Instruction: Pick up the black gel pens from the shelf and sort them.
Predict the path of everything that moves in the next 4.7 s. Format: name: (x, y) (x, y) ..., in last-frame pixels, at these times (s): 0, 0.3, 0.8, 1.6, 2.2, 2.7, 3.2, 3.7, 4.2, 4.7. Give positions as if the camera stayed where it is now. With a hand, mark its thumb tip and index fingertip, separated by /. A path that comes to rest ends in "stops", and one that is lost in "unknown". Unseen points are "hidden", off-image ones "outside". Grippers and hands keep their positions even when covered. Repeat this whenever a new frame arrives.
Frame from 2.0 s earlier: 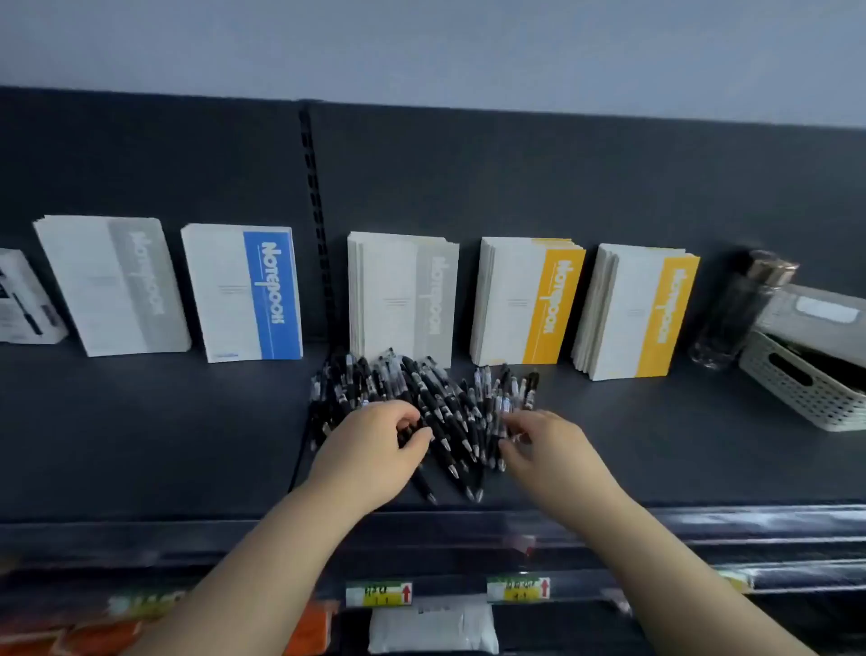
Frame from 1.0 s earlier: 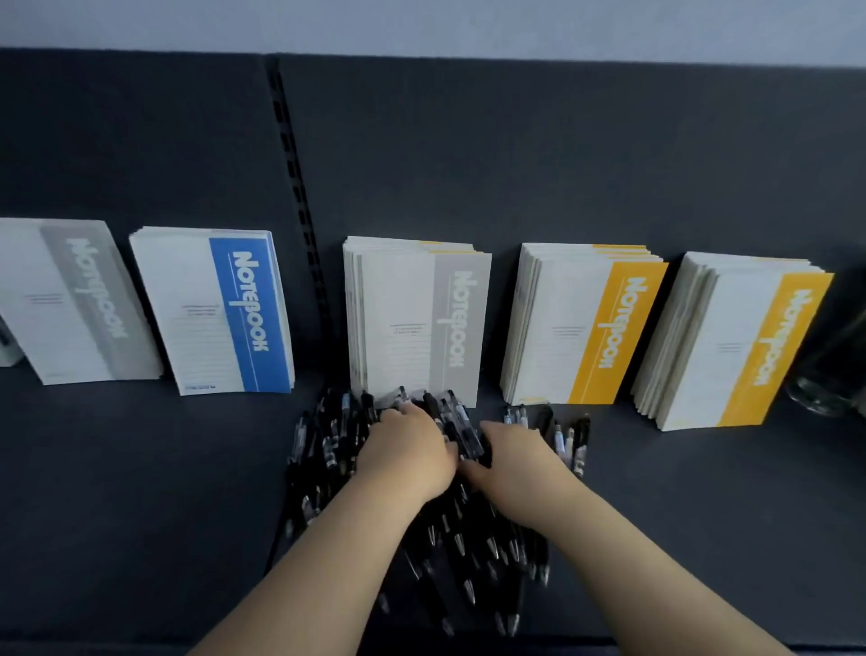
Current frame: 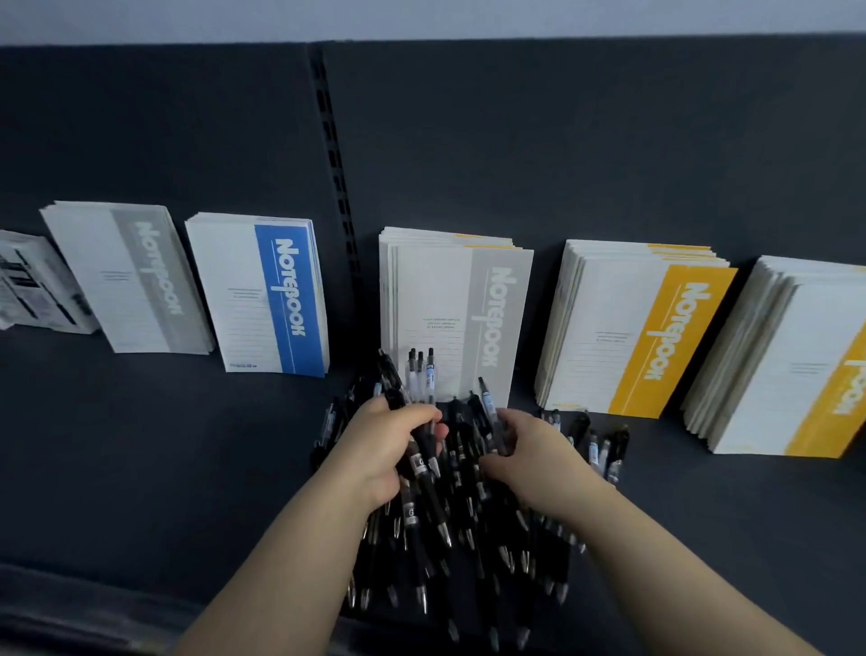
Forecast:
bunch of clear-barrel gel pens: (419, 426) (415, 422) (426, 406) (738, 483) outside (847, 543) (803, 546) (800, 545) (818, 543) (758, 543)
bunch of solid black gel pens: hidden hidden hidden hidden hidden (852, 532) outside outside stops
left hand: (438, 414)/(434, 411) (433, 400)/(440, 402) (444, 370)/(448, 376) (725, 472)/(724, 458) (796, 474)/(860, 496) (782, 487)/(827, 502) (773, 526)/(785, 517) (768, 523)/(775, 513) (783, 525)/(797, 511) (702, 523)/(729, 498)
right hand: (480, 454)/(476, 422) (477, 429)/(476, 436) (467, 481)/(466, 471) (729, 522)/(771, 541) (856, 547)/outside (822, 535)/(812, 551) outside outside (762, 547)/(757, 535) (744, 521)/(732, 479)

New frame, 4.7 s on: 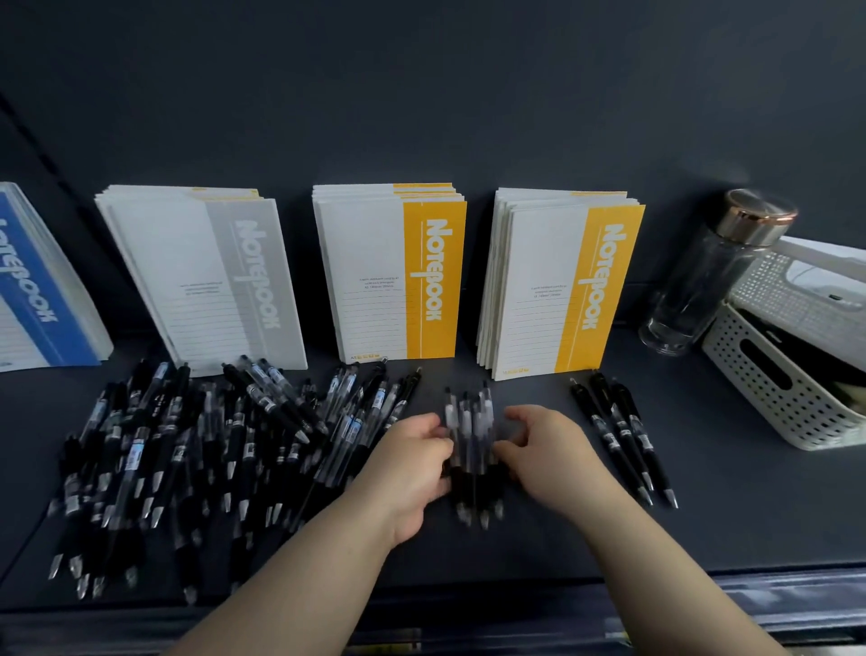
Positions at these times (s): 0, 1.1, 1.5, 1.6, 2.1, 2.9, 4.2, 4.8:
bunch of mixed gel pens: hidden (342, 415) (334, 412) (335, 410) (364, 425) (387, 397) (414, 426) (504, 405)
left hand: (451, 444)/(474, 418) (298, 412)/(303, 407) (278, 440)/(331, 402) (277, 442)/(327, 400) (300, 413)/(331, 378) (380, 385)/(428, 384) (424, 429)/(437, 424) (498, 441)/(514, 413)
right hand: (495, 435)/(498, 401) (321, 430)/(362, 397) (316, 448)/(367, 382) (320, 446)/(370, 369) (338, 417)/(378, 341) (374, 387)/(389, 392) (500, 441)/(503, 433) (500, 403)/(507, 422)

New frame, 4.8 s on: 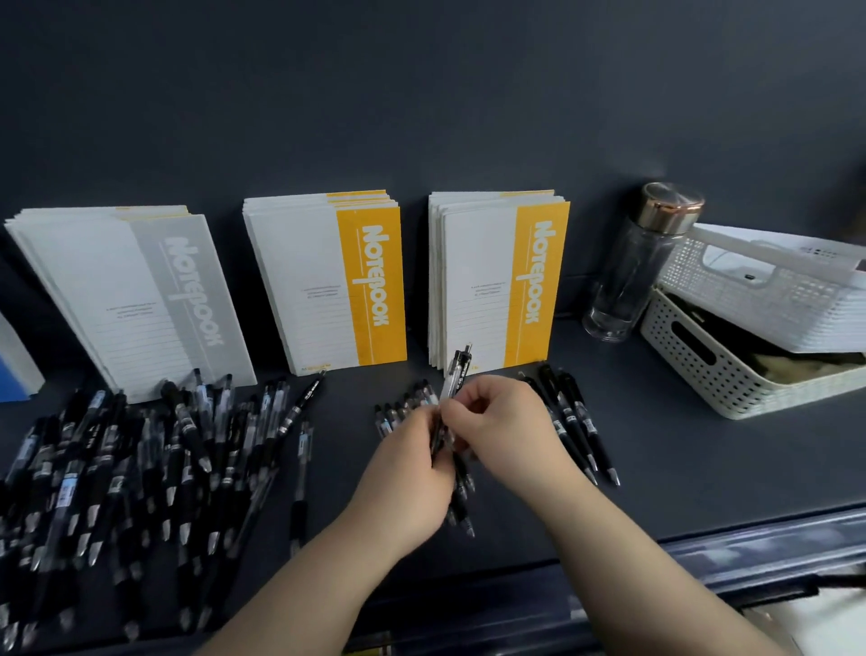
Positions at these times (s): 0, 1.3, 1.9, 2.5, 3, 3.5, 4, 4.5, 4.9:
bunch of clear-barrel gel pens: hidden (235, 440) (235, 440) (230, 436) (197, 440) (209, 417) (277, 405) (341, 422) (345, 425)
left hand: (444, 439)/(459, 409) (392, 467)/(366, 416) (265, 428)/(261, 408) (190, 439)/(202, 409) (204, 466)/(200, 422) (175, 414)/(184, 370) (287, 393)/(330, 381) (349, 399)/(375, 396) (351, 407)/(371, 408)
right hand: (443, 401)/(450, 419) (447, 440)/(459, 438) (334, 440)/(347, 447) (266, 405)/(299, 391) (201, 445)/(238, 432) (209, 420)/(199, 406) (272, 405)/(292, 376) (358, 405)/(357, 429) (384, 397)/(410, 432)

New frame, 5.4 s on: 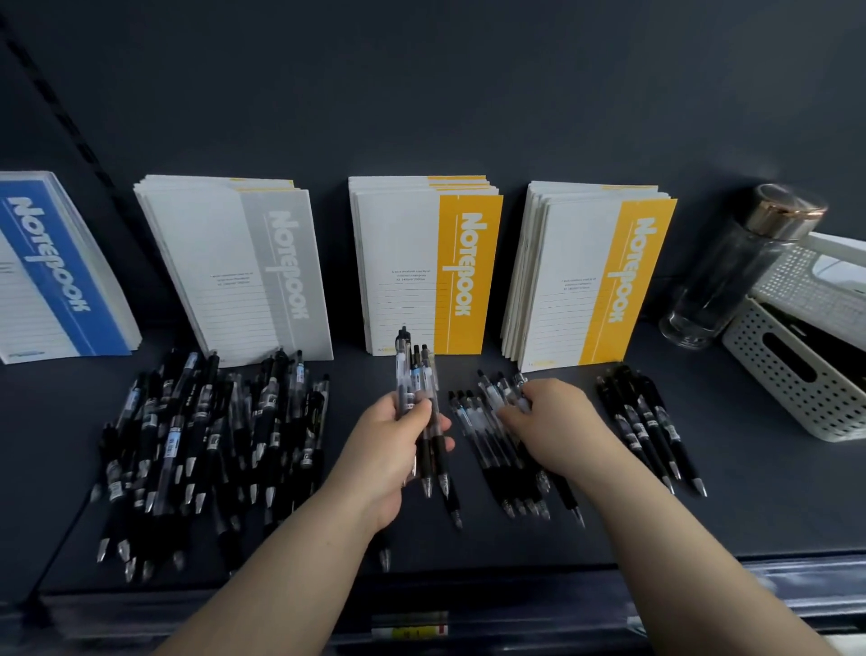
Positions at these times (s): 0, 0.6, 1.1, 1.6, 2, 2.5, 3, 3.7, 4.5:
bunch of clear-barrel gel pens: (419, 413) (432, 413) (472, 420) (439, 405) (456, 402) hidden hidden hidden hidden
black gel pen: hidden hidden hidden hidden hidden (417, 392) (448, 387) (611, 410) hidden
left hand: (428, 398)/(440, 397) (442, 408)/(452, 400) (483, 415)/(505, 412) (452, 422)/(466, 414) (467, 419)/(448, 369) (429, 408)/(412, 370) (455, 415)/(454, 393) (470, 433)/(471, 396) (397, 446)/(382, 426)
right hand: (500, 400)/(531, 417) (508, 382)/(510, 353) (463, 395)/(478, 425) (516, 401)/(534, 417) (519, 390)/(521, 385) (500, 380)/(511, 403) (445, 384)/(456, 410) (611, 420)/(622, 420) (443, 455)/(435, 448)

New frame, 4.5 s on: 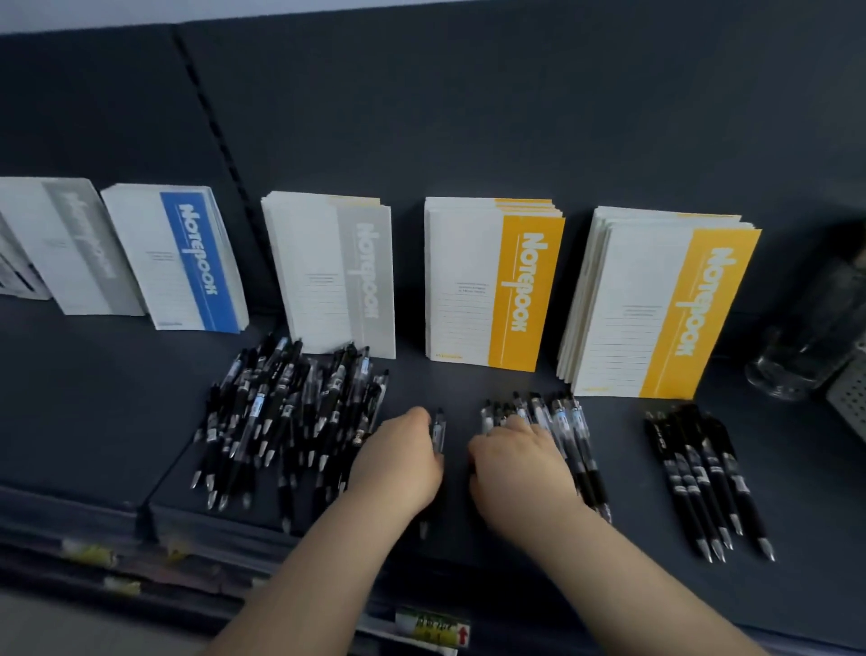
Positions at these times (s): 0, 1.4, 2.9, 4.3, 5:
bunch of solid black gel pens: (332, 413) (297, 403) (386, 401) (435, 433) (442, 435)
bunch of mixed gel pens: (360, 403) (335, 382) (461, 388) (549, 424) (536, 421)
left hand: (438, 442)/(427, 422) (326, 389)/(319, 395) (413, 383)/(425, 378) (463, 428)/(455, 418) (465, 444)/(458, 424)
right hand: (479, 458)/(473, 451) (326, 405)/(325, 403) (425, 407)/(422, 389) (524, 431)/(526, 434) (518, 427)/(532, 430)

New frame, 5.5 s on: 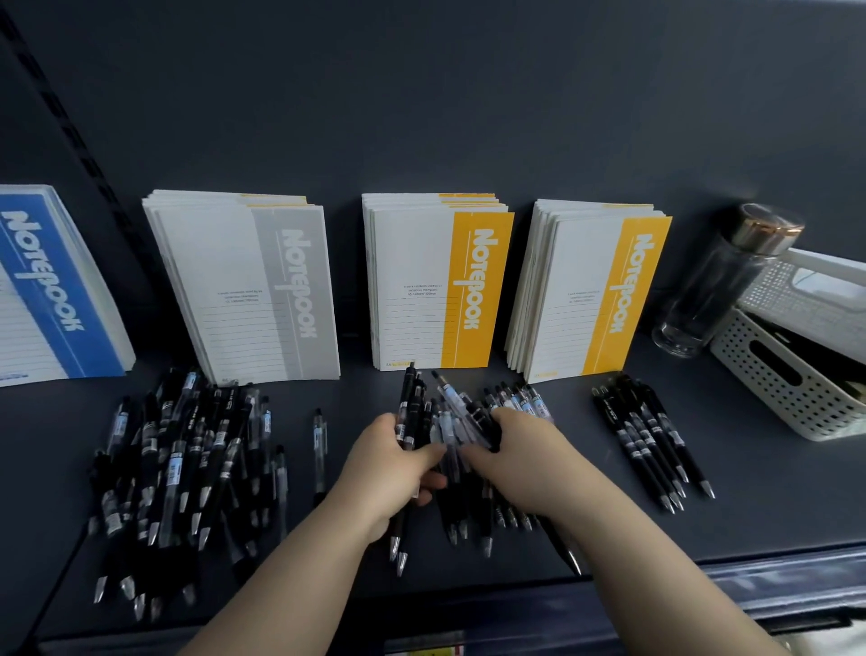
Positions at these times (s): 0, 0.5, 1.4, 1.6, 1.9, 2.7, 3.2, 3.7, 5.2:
bunch of solid black gel pens: (407, 453) (428, 435) (402, 436) (407, 442) (452, 441) (630, 420) (611, 429) (637, 429) (627, 400)
bunch of mixed gel pens: (490, 436) (523, 438) (540, 407) (511, 424) (534, 393) (684, 413) (677, 410) (654, 414) (661, 408)
left hand: (442, 443)/(427, 428) (462, 411)/(456, 407) (437, 422)/(419, 398) (440, 430)/(423, 407) (490, 432)/(475, 398) (647, 397)/(636, 398) (628, 411)/(630, 407) (656, 443)/(656, 426) (506, 456)/(485, 459)
right hand: (460, 437)/(481, 444) (480, 410)/(467, 428) (512, 402)/(545, 433) (494, 415)/(525, 446) (485, 392)/(486, 412) (649, 396)/(681, 423) (668, 402)/(655, 401) (638, 415)/(628, 388) (566, 427)/(551, 418)

